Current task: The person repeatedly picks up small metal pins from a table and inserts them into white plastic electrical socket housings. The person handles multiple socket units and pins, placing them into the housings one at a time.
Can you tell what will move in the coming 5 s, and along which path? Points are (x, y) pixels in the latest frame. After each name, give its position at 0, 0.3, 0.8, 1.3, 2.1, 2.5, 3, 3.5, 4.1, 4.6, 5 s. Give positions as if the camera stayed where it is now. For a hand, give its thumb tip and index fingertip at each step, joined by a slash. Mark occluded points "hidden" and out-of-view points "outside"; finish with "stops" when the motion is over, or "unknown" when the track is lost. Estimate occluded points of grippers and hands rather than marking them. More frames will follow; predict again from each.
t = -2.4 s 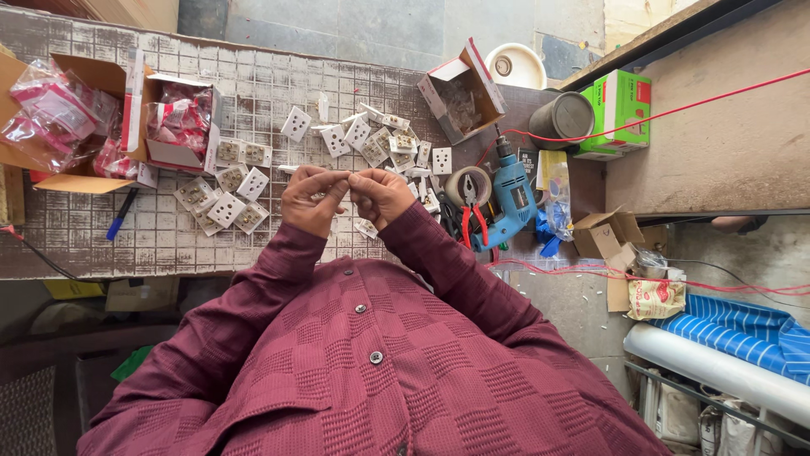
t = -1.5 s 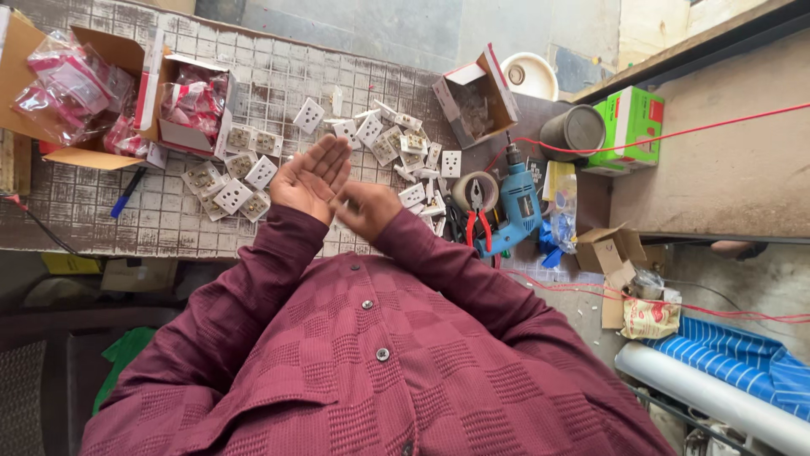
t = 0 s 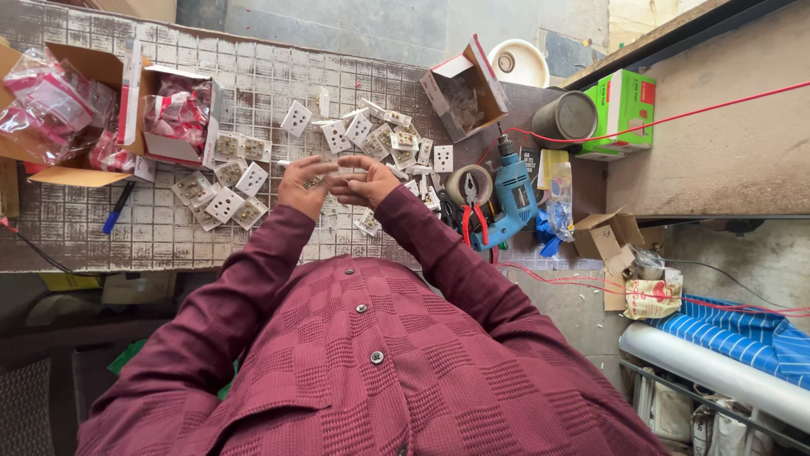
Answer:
left hand: (337, 174)/(339, 160) (342, 182)/(345, 175) (336, 183)/(337, 184) (329, 187)/(329, 202) (267, 145)/(335, 139) (280, 148)/(336, 145) (299, 150)/(337, 154) (298, 154)/(309, 156) (320, 180)/(329, 181) (259, 148)/(318, 139) (253, 146)/(317, 133)
right hand: (340, 177)/(331, 154) (348, 176)/(338, 155) (344, 186)/(346, 191) (340, 200)/(343, 195) (348, 182)/(354, 181) (343, 193)/(350, 189) (329, 188)/(333, 182) (391, 183)/(390, 181) (355, 177)/(355, 169) (334, 208)/(332, 201) (329, 212)/(330, 206)

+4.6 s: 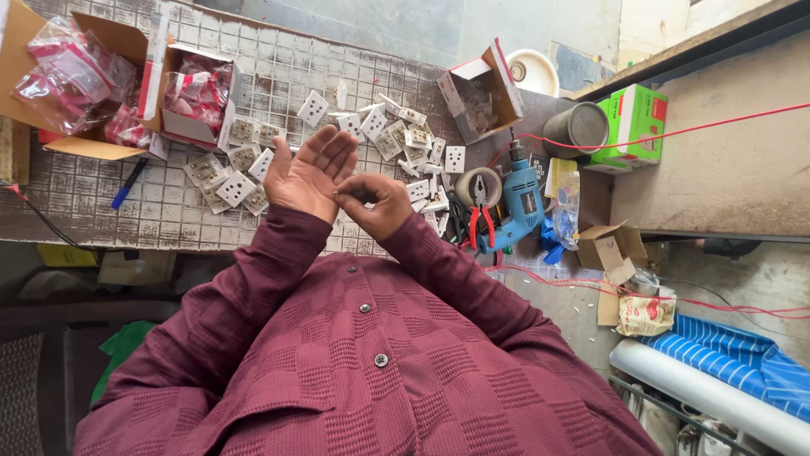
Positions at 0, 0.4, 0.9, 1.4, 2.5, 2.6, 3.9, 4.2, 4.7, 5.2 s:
left hand: (270, 134)/(329, 130) (265, 133)/(329, 124) (268, 132)/(330, 124) (280, 137)/(333, 130) (305, 146)/(314, 145) (307, 146)/(317, 144) (279, 128)/(333, 115) (285, 132)/(336, 122) (286, 134)/(331, 123) (310, 149)/(318, 142)
right hand: (341, 201)/(339, 193) (335, 204)/(337, 198) (347, 172)/(353, 170) (340, 183)/(344, 181) (395, 206)/(391, 206) (393, 205)/(390, 203) (352, 176)/(351, 173) (339, 187)/(346, 185) (345, 177)/(353, 179) (388, 178)/(391, 186)

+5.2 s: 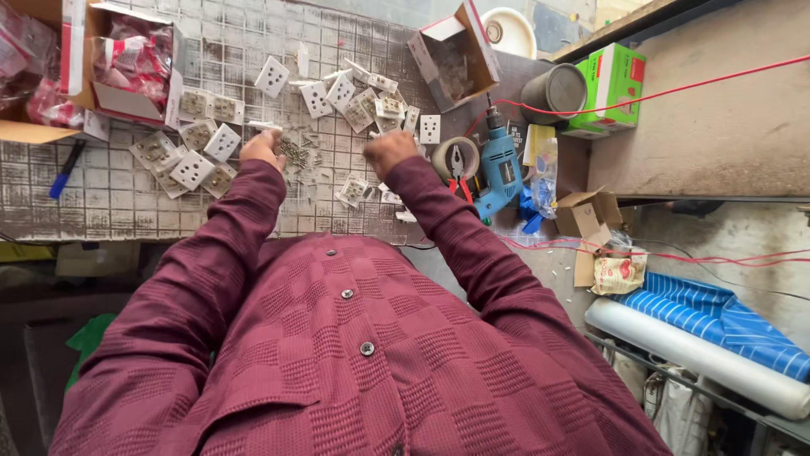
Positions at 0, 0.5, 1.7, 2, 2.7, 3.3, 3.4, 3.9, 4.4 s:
left hand: (276, 122)/(284, 115) (262, 131)/(274, 130) (312, 179)/(314, 187) (269, 149)/(300, 187) (251, 128)/(300, 121) (237, 133)/(274, 135) (229, 137)/(266, 139) (206, 146)/(228, 151) (318, 194)/(325, 194)
right hand: (362, 152)/(366, 160) (348, 178)/(344, 177) (318, 192)/(318, 187) (312, 197)/(319, 196) (310, 158)/(320, 163) (306, 151)/(297, 146) (297, 154)/(293, 151) (309, 141)/(307, 125) (316, 202)/(319, 196)

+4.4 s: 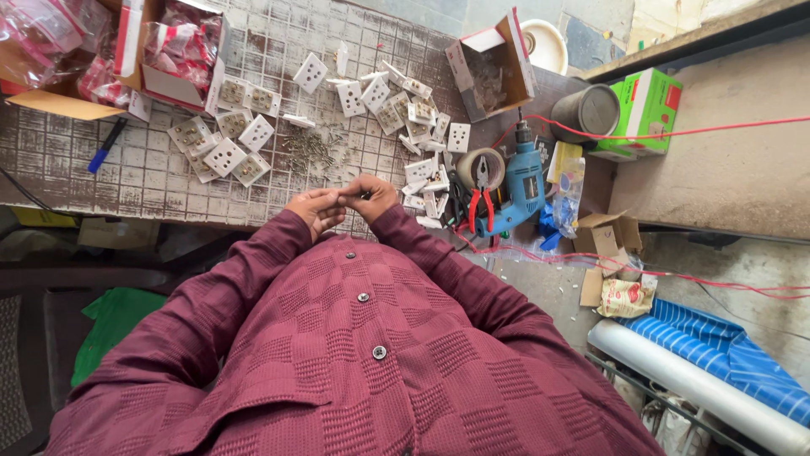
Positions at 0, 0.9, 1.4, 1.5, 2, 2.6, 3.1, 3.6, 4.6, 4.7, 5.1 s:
left hand: (337, 188)/(343, 188) (277, 140)/(325, 133) (283, 138)/(325, 131) (282, 136)/(325, 130) (289, 133)/(321, 135) (257, 128)/(278, 130) (333, 151)/(334, 140) (349, 156)/(349, 146) (267, 115)/(327, 110) (272, 117)/(328, 112) (272, 119)/(325, 115)
right hand: (335, 196)/(338, 190) (343, 177)/(342, 181) (333, 178)/(338, 179) (324, 191)/(330, 188) (329, 164)/(334, 166) (324, 121)/(326, 120) (355, 125)/(352, 122) (356, 148)/(357, 145) (333, 181)/(335, 172) (338, 167)/(344, 166) (324, 172)/(336, 169)

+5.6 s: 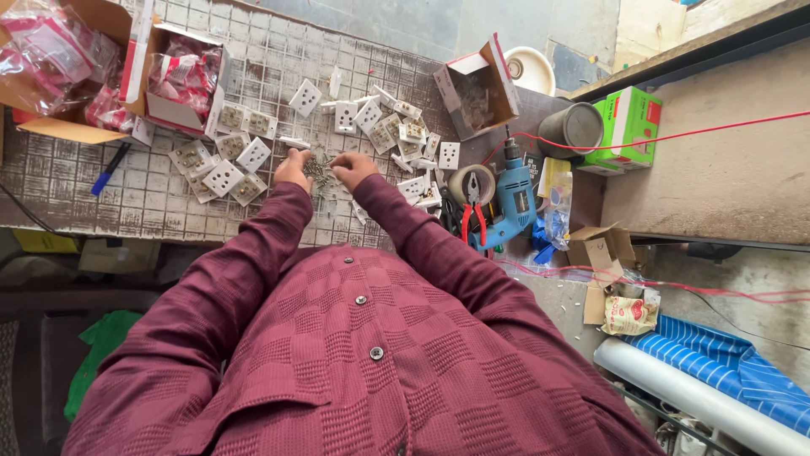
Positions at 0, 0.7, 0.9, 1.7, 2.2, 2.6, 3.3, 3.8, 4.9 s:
left hand: (293, 133)/(314, 134) (338, 164)/(338, 156) (334, 163)/(342, 160) (313, 149)/(322, 183) (271, 136)/(327, 130) (285, 140)/(327, 142) (270, 141)/(283, 144) (300, 242)/(290, 239) (263, 242)/(257, 231)
right hand: (323, 161)/(320, 155) (346, 169)/(330, 170) (342, 166)/(336, 167) (341, 191)/(344, 190) (343, 178)/(345, 177) (328, 192)/(331, 189) (341, 169)/(344, 168) (317, 194)/(310, 193) (287, 245)/(263, 233)

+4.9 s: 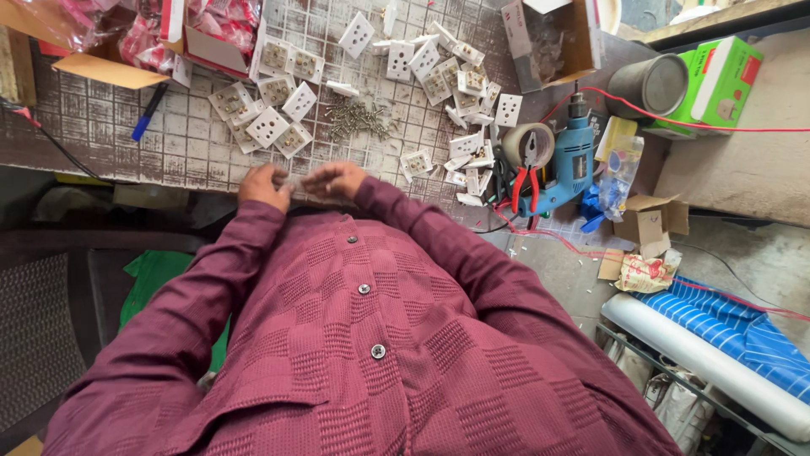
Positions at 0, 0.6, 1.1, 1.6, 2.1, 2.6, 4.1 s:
pile of small metal pins: (354, 119) (354, 119) (354, 119) (356, 111) (342, 102) (342, 102) hidden
white slotted plastic frame: hidden hidden hidden hidden hidden outside (545, 447)
left hand: (291, 183)/(285, 171) (306, 189)/(300, 175) (343, 173)/(332, 129) (338, 153)/(342, 126) (300, 169)/(300, 157) (340, 176)/(343, 166) (513, 401)/(515, 386)
right hand: (318, 189)/(293, 176) (379, 198)/(367, 193) (396, 137)/(401, 116) (379, 114)/(359, 87) (553, 400)/(568, 413) outside (502, 415)/(517, 435)

